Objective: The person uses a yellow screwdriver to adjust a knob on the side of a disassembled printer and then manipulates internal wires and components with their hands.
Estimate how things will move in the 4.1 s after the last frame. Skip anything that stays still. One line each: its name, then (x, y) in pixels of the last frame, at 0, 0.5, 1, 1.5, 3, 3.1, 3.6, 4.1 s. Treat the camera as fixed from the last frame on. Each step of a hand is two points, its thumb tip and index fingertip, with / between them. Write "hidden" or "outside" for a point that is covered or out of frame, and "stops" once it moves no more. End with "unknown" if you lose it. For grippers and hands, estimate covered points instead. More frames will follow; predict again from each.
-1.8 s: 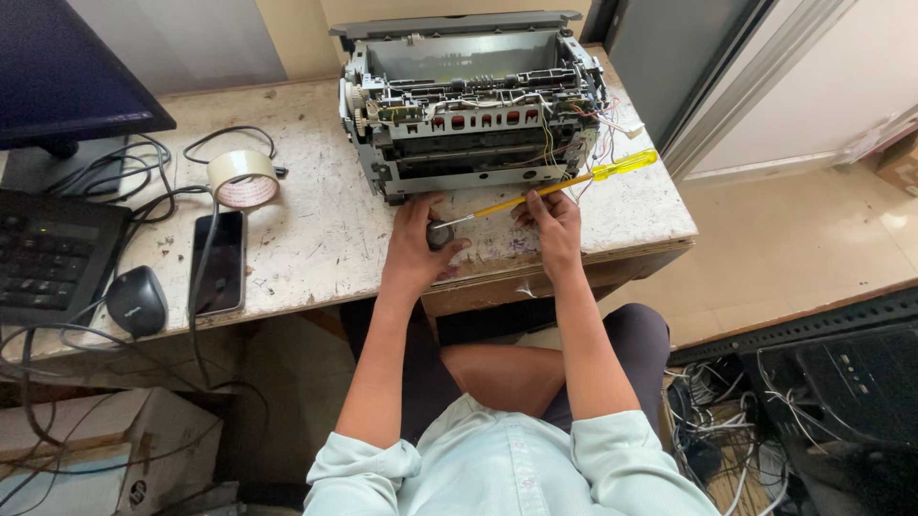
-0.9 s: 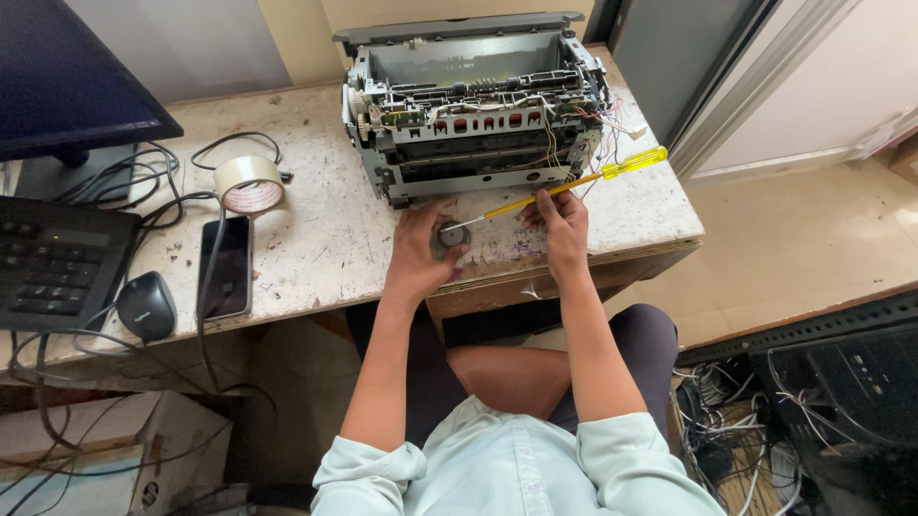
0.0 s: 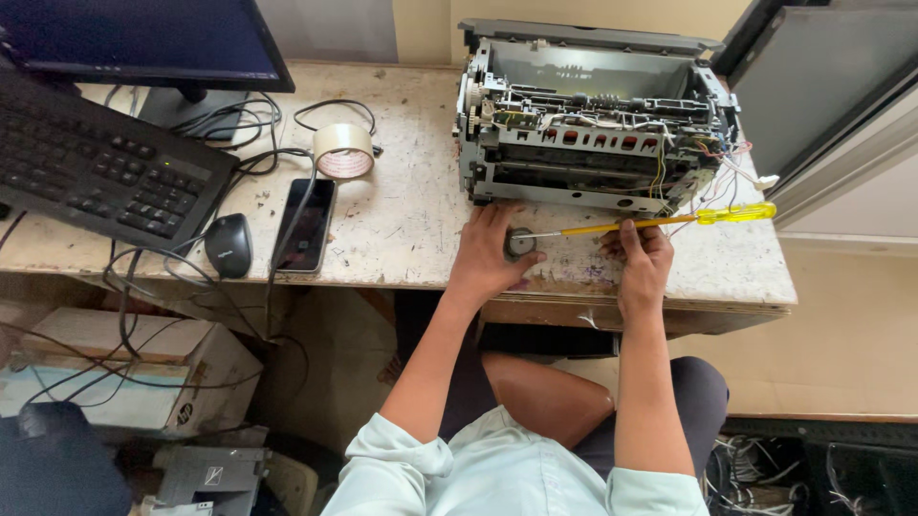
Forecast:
long yellow screwdriver: (648, 222) (653, 222) (653, 224) (650, 222) (661, 222) (663, 224) (671, 225) (673, 227)
left hand: (538, 259)/(521, 207) (529, 256)/(529, 205) (539, 269)/(543, 208) (544, 265)/(534, 206) (535, 264)/(541, 210) (542, 257)/(535, 208) (537, 259)/(542, 210) (536, 258)/(532, 202)
right hand: (628, 222)/(621, 228) (628, 221)/(619, 228) (633, 223)/(623, 230) (630, 221)/(620, 229) (642, 221)/(631, 228) stops

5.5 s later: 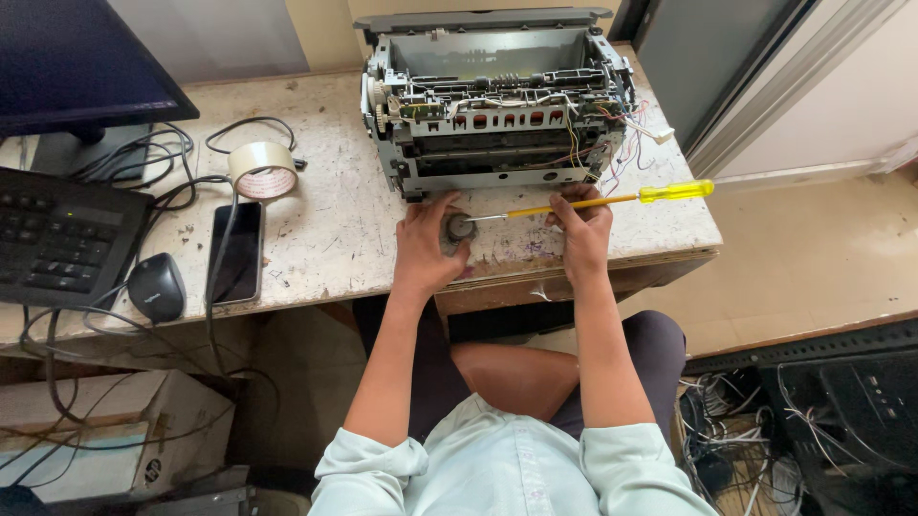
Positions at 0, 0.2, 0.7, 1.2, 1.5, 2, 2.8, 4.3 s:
long yellow screwdriver: (595, 202) (595, 206) (587, 202) (590, 205) (589, 197) (587, 205) (591, 207) (641, 225)
small round gray knob: (459, 226) (454, 227) (446, 225) (444, 224) (453, 224) (447, 227) (452, 226) (437, 230)
left hand: (466, 247)/(458, 193) (471, 242)/(451, 197) (465, 242)/(450, 191) (460, 242)/(445, 191) (469, 240)/(448, 194) (466, 237)/(447, 196) (470, 239)/(451, 199) (443, 228)/(429, 210)
right hand: (555, 197)/(563, 196) (560, 200)/(565, 195) (558, 196)/(562, 194) (559, 194)/(567, 193) (552, 196)/(563, 196) (559, 195)/(571, 198) (557, 196)/(570, 195) (621, 216)/(632, 217)

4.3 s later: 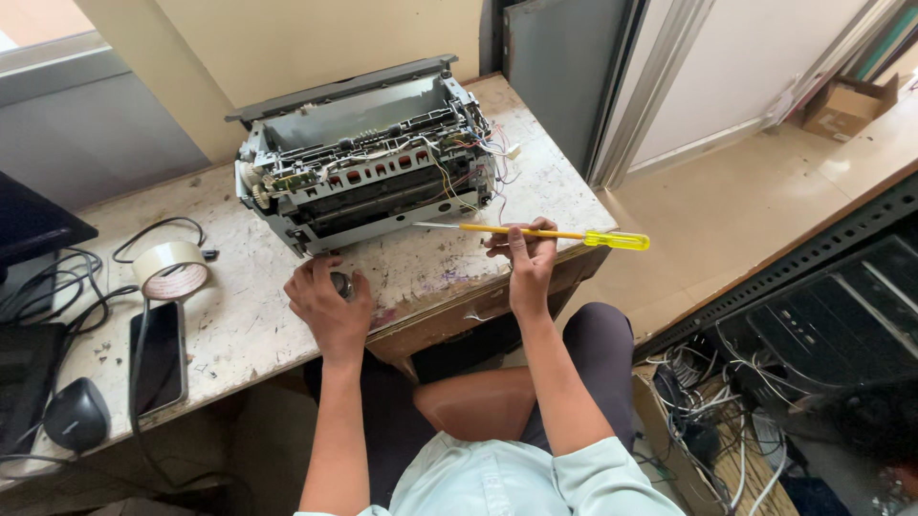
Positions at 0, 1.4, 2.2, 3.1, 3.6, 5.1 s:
long yellow screwdriver: (536, 232) outside (501, 14) (499, 32) (510, 33) (497, 23)
left hand: (357, 278)/(339, 264) (447, 191)/(424, 143) (453, 198)/(425, 144) (452, 199)/(424, 145) (453, 200)/(425, 145) (445, 201)/(423, 147)
right hand: (516, 229)/(528, 227) (518, 55)/(524, 22) (469, 63)/(476, 29) (469, 79)/(473, 50) (477, 78)/(483, 47) (467, 78)/(474, 46)

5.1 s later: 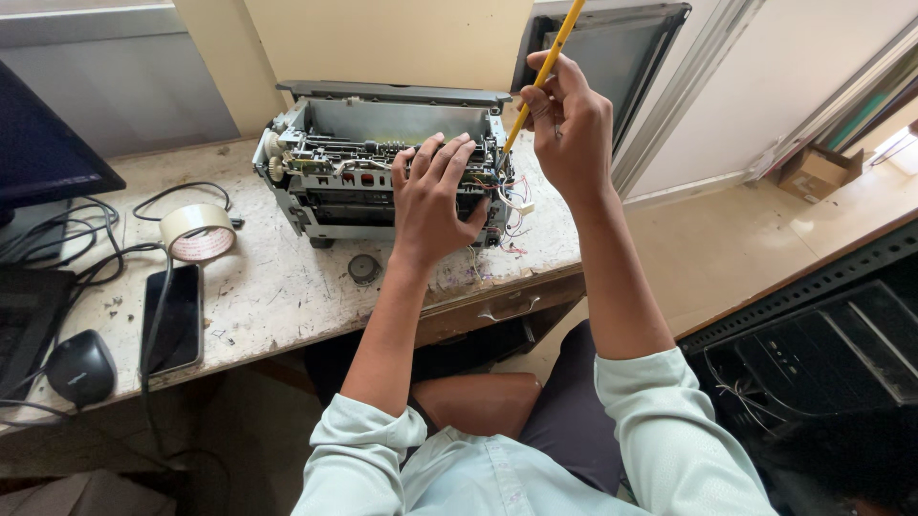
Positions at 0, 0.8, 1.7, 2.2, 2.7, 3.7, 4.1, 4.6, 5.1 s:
long yellow screwdriver: (561, 37) (545, 31) (553, 12) (548, 10) (539, 17) (516, 13) (511, 18) (523, 25) (521, 29)
left hand: (482, 199)/(469, 145) (481, 196)/(467, 142) (484, 157)/(474, 132) (512, 133)/(522, 121) (511, 131)/(514, 115) (511, 129)/(510, 129) stops
right hand: (526, 84)/(536, 56) (516, 72)/(505, 62) (506, 78)/(509, 64) (519, 72)/(513, 53) (514, 85)/(510, 62) (507, 86)/(497, 60) (498, 85)/(494, 65) (502, 83)/(500, 62) (501, 85)/(501, 65)

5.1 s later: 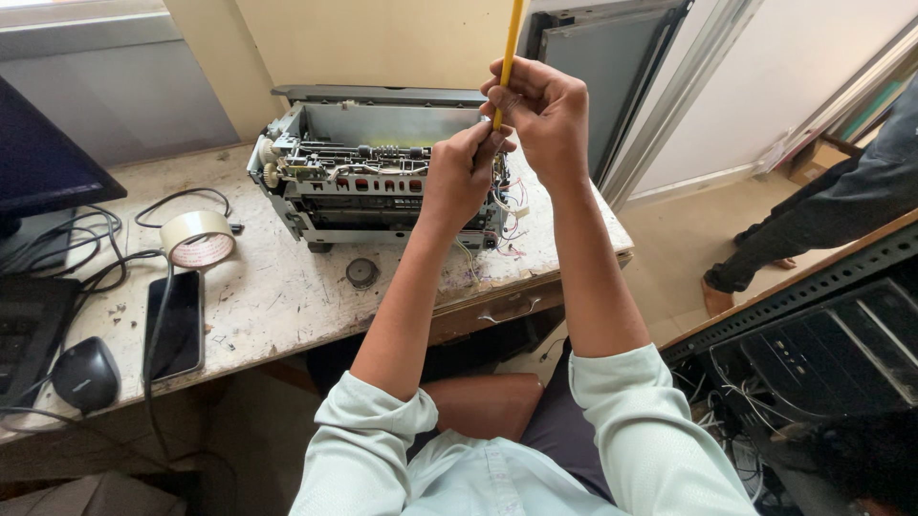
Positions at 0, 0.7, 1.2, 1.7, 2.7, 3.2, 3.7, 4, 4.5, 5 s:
long yellow screwdriver: (514, 32) (629, 37) (603, 205) (491, 202) (519, 115) (483, 114) (477, 122) (453, 94) (406, 33) (349, 28)
left hand: (502, 133)/(505, 129) (436, 185)/(420, 143) (420, 205)/(395, 141) (412, 199)/(387, 165) (193, 259)/(189, 255) (347, 247)/(347, 238) (342, 241)/(343, 234) (351, 234)/(345, 225) (299, 234)/(312, 233) (306, 236)/(316, 238)
right hand: (493, 87)/(494, 67) (594, 68)/(598, 44) (590, 235)/(572, 232) (467, 241)/(459, 230) (464, 176)/(456, 159) (423, 165)/(418, 143) (410, 175)/(406, 154) (396, 156)/(391, 135) (372, 99)/(366, 75) (333, 91)/(327, 69)

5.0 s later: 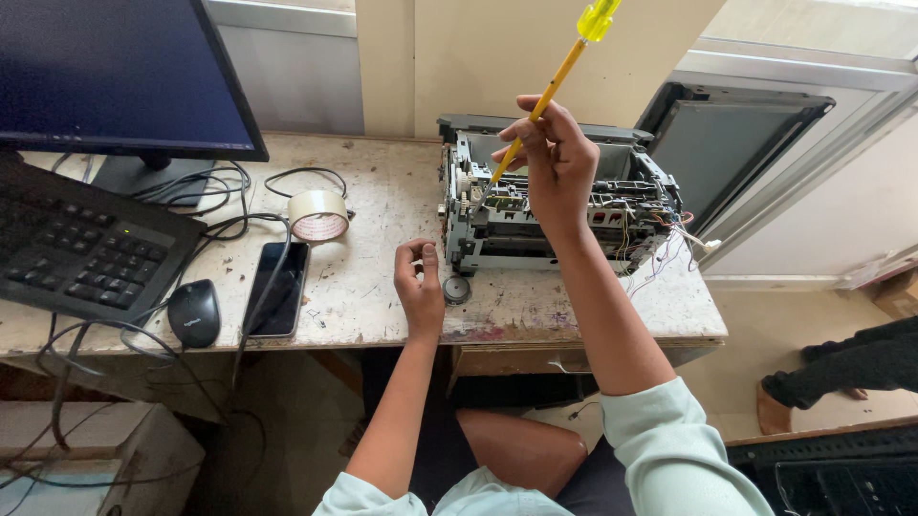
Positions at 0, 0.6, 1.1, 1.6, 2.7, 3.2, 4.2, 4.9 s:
long yellow screwdriver: (562, 72) (538, 76) (525, 72) (526, 68) (503, 71) (521, 90) (522, 92) (520, 99)
left hand: (429, 244)/(433, 248) (432, 245)/(436, 253) (434, 245)/(438, 252) (435, 248)/(437, 255) (493, 170)/(487, 169) (498, 171)/(500, 175) (492, 178)/(490, 179) (503, 182)/(515, 179)
right hand: (526, 123)/(523, 102) (508, 123)/(506, 101) (485, 116)/(507, 113) (477, 126)/(509, 115) (474, 122)/(502, 100) (483, 120)/(498, 107) (483, 137)/(494, 123) (495, 132)/(496, 125)

